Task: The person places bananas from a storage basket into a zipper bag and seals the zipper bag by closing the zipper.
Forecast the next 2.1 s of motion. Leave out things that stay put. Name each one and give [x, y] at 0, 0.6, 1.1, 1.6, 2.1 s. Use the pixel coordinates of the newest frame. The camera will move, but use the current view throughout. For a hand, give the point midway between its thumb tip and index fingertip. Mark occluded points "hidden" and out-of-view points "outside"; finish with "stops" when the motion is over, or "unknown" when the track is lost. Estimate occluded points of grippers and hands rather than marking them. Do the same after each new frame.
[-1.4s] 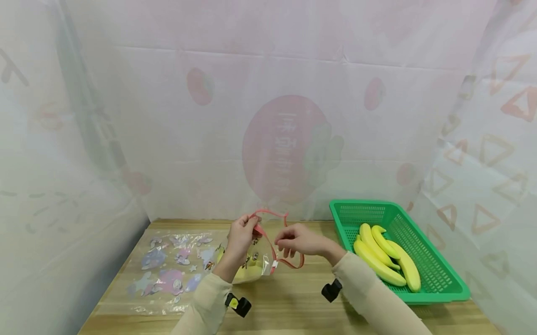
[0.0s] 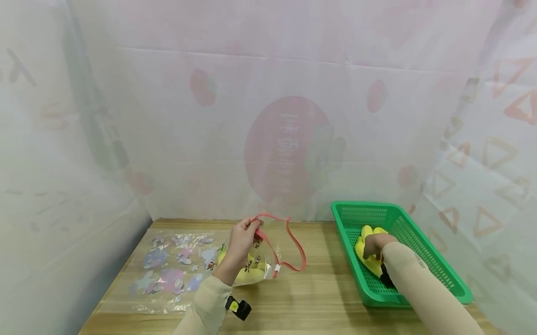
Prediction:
yellow banana: [371, 263] [370, 270] [368, 267] [367, 252] hidden

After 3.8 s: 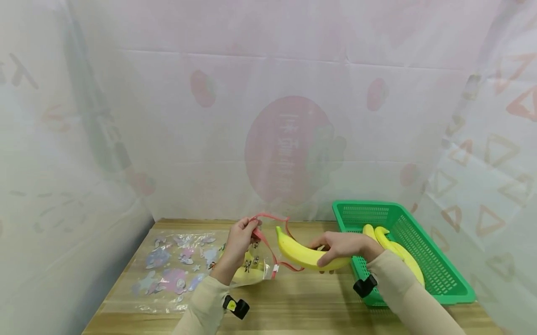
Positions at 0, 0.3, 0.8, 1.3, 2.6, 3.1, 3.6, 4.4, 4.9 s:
yellow banana: [308, 258] [301, 257] [278, 255] [262, 251] [258, 251] [259, 253] [257, 254] [261, 257] [262, 253]
left hand: [253, 222] [254, 223] [254, 222] [255, 222] [258, 221] [259, 222] [259, 222] [278, 220] [269, 213]
right hand: [301, 259] [295, 259] [277, 255] [266, 253] [264, 247] [277, 238] [275, 257] [273, 278] [278, 272]

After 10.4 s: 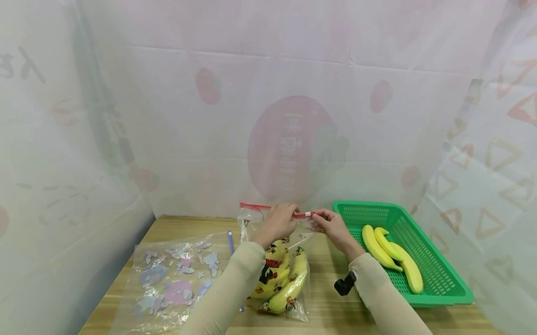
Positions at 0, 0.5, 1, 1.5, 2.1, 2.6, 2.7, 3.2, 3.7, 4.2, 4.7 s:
left hand: [291, 215] [298, 216] [298, 219] [291, 219] [279, 218] [267, 216] [265, 216] [257, 216] [248, 213] [241, 210] unknown
right hand: [304, 215] [303, 215] [300, 216] [305, 216] [307, 216] [309, 214] [309, 214] [309, 214] [310, 213] [315, 212] unknown

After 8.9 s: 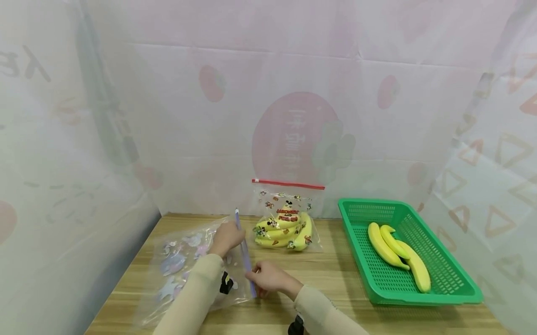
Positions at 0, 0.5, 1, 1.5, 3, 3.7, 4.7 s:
clear bag with purple zipper: [194, 270] [218, 258] [240, 256] [246, 259] [246, 260] [256, 255] [258, 252]
left hand: [232, 233] [249, 227] [268, 228] [273, 235] [273, 241] [265, 237] [278, 233]
right hand: [241, 276] [255, 261] [267, 254] [273, 255] [279, 252] [289, 246] [297, 237]

